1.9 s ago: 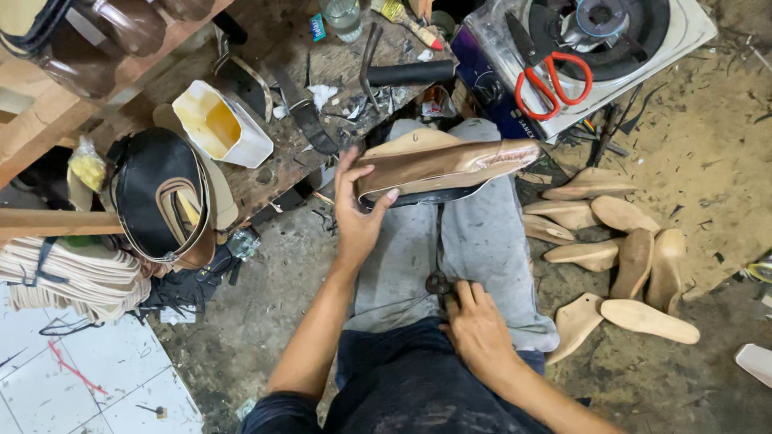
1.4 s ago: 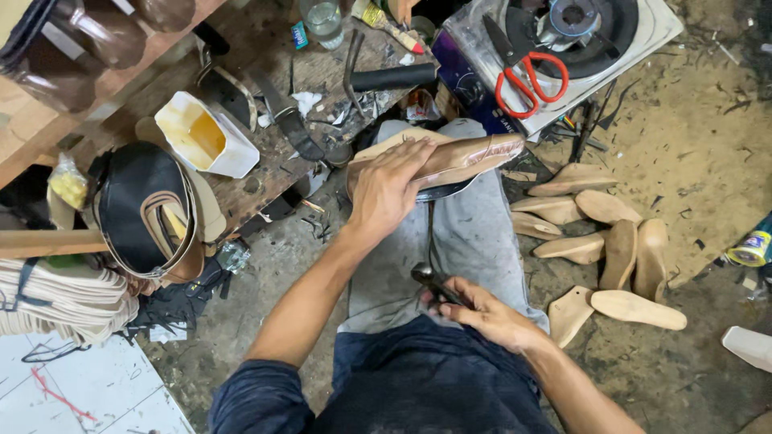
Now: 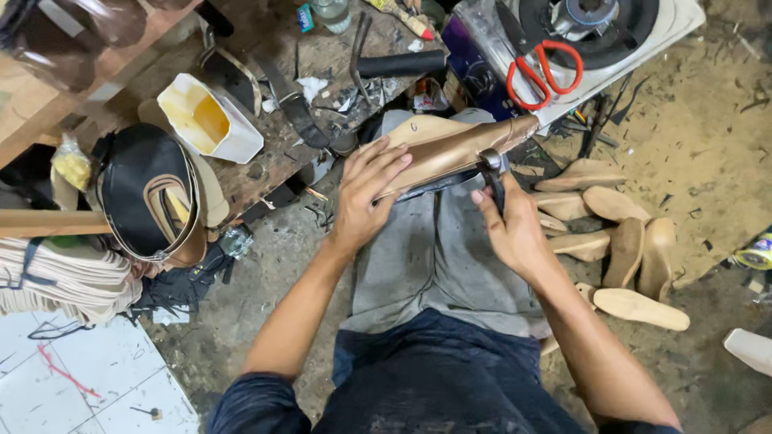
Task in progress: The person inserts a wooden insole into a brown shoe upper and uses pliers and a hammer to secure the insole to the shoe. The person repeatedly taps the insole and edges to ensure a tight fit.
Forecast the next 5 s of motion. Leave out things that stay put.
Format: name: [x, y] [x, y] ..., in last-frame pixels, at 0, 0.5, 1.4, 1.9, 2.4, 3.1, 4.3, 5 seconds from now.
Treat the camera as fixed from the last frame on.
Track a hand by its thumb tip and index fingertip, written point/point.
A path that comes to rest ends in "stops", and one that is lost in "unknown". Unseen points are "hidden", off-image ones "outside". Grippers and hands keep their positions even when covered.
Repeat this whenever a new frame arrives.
brown shoe on wooden last: [439, 154] [430, 154] [437, 146] [436, 142] [434, 137] [439, 136] [434, 146] [432, 153]
black lasting pliers: [495, 182] [452, 207] [438, 197] [467, 177] [470, 170] [476, 164] [481, 176] [476, 303]
left hand: [405, 188]/[409, 152] [401, 192]/[410, 163] [420, 170]/[418, 135] [421, 171]/[425, 132] [423, 169]/[430, 120] [436, 156]/[441, 112] [452, 151]/[450, 119] [461, 167]/[451, 137]
right hand: [480, 195]/[492, 194] [444, 228]/[451, 219] [440, 219]/[451, 207] [474, 206]/[475, 188] [485, 215]/[480, 189] [492, 189]/[490, 169] [490, 185]/[495, 170] [423, 80]/[418, 59]

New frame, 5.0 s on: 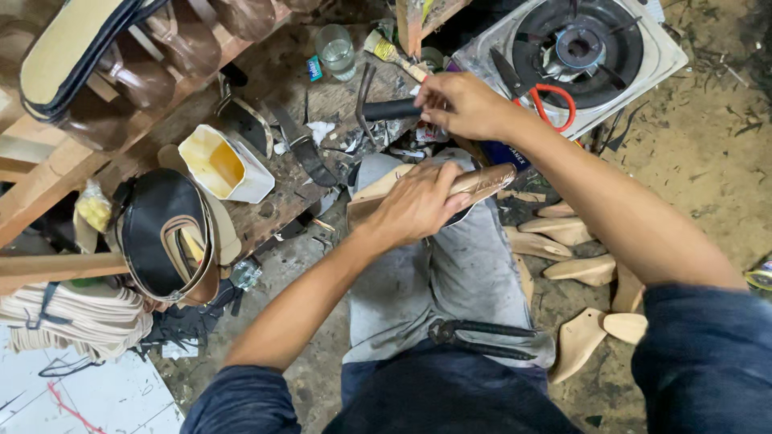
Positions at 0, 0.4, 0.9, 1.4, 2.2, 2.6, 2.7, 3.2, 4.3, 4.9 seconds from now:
black-handled cobbler's hammer: [391, 110] [385, 110] [613, 220] [547, 243] [503, 235] [475, 215] [503, 230] [446, 219] [466, 224] [520, 183]
left hand: [465, 203]/[454, 174] [437, 226]/[436, 170] [436, 213]/[450, 166] [443, 211]/[452, 170] [442, 208]/[444, 168] [400, 209]/[389, 172] [397, 206]/[387, 173] [394, 203]/[385, 172] [389, 207]/[380, 176] [389, 213]/[375, 179]
right hand: [426, 123]/[420, 104] [413, 118]/[389, 98] [555, 239]/[557, 209] [513, 232]/[513, 229] [486, 230]/[482, 231] [464, 237]/[476, 230] [474, 249]/[486, 239] [442, 245]/[448, 236] [455, 242]/[462, 233] [501, 194]/[503, 214]

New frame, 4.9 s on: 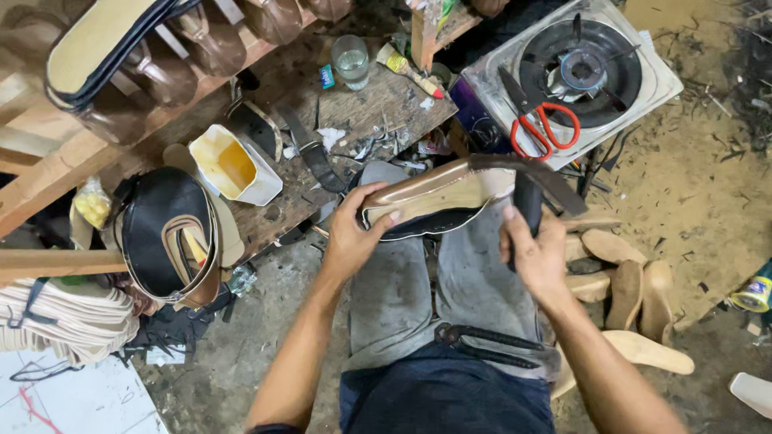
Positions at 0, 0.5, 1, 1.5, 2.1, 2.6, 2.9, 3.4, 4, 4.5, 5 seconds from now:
brown shoe on wooden last: [439, 197] [454, 229] [447, 222] [468, 203] [442, 190] [443, 196] [438, 189] [436, 184] [440, 183] [438, 180] [437, 175]
black lasting pliers: [486, 345] [486, 345] [486, 345] [486, 345] [468, 336] [460, 246] [451, 228] [446, 228] [479, 199] [492, 218] [479, 201]
black-handled cobbler's hammer: [527, 197] [409, 116] stops
left hand: [396, 222]/[384, 187] [405, 267]/[403, 237] [405, 260]/[374, 216] [456, 235]/[444, 179] [430, 213]/[431, 180] [420, 221]/[437, 188] [422, 208]/[436, 183] [440, 196]/[443, 161] [448, 196]/[453, 155] [462, 190]/[460, 148] [461, 197]/[461, 143]
right hand: [509, 206]/[509, 226] [422, 127]/[425, 101] [461, 243]/[430, 184] [458, 290]/[468, 261] [468, 352]/[479, 348] [456, 262]/[463, 250] [443, 237]/[456, 229] [438, 231]/[455, 229] [489, 227]/[496, 209] [497, 240]/[505, 226] [477, 214]/[490, 207]

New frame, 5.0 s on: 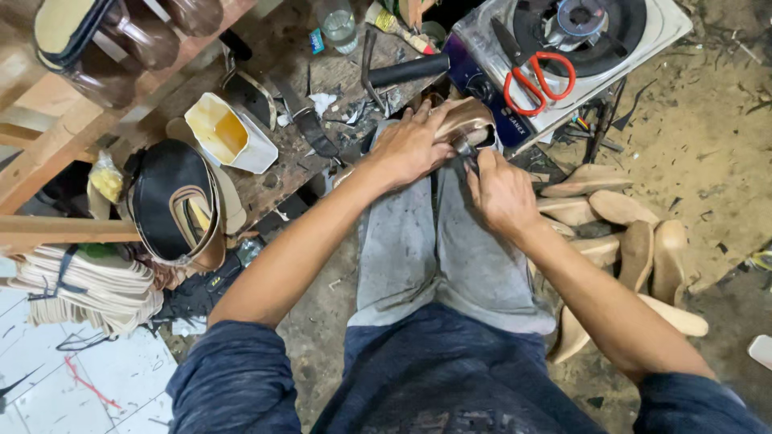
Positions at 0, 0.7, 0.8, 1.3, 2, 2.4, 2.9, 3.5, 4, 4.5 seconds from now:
brown shoe on wooden last: [429, 135] [437, 157] [434, 155] [431, 152] [430, 157] [430, 155] [431, 152] [433, 153] [435, 149] [437, 148]
black lasting pliers: [469, 157] [435, 208] [431, 209] [410, 210] [410, 208] [416, 202] [421, 195] [443, 194] [439, 183] [450, 175]
left hand: [454, 156]/[453, 101] [395, 208]/[413, 161] [400, 204]/[414, 156] [390, 201]/[414, 152] [394, 191]/[403, 152] [401, 185]/[407, 143] [406, 181]/[412, 138] [412, 183]/[426, 135] [420, 179]/[432, 132] [430, 169]/[438, 123]
right hand: [469, 171]/[482, 164] [423, 226]/[428, 224] [417, 218]/[429, 212] [428, 235]/[426, 217] [435, 234]/[434, 220] [433, 222]/[434, 214] [443, 216]/[445, 208] [462, 226]/[460, 207] [464, 207]/[465, 197] [472, 205]/[473, 191]

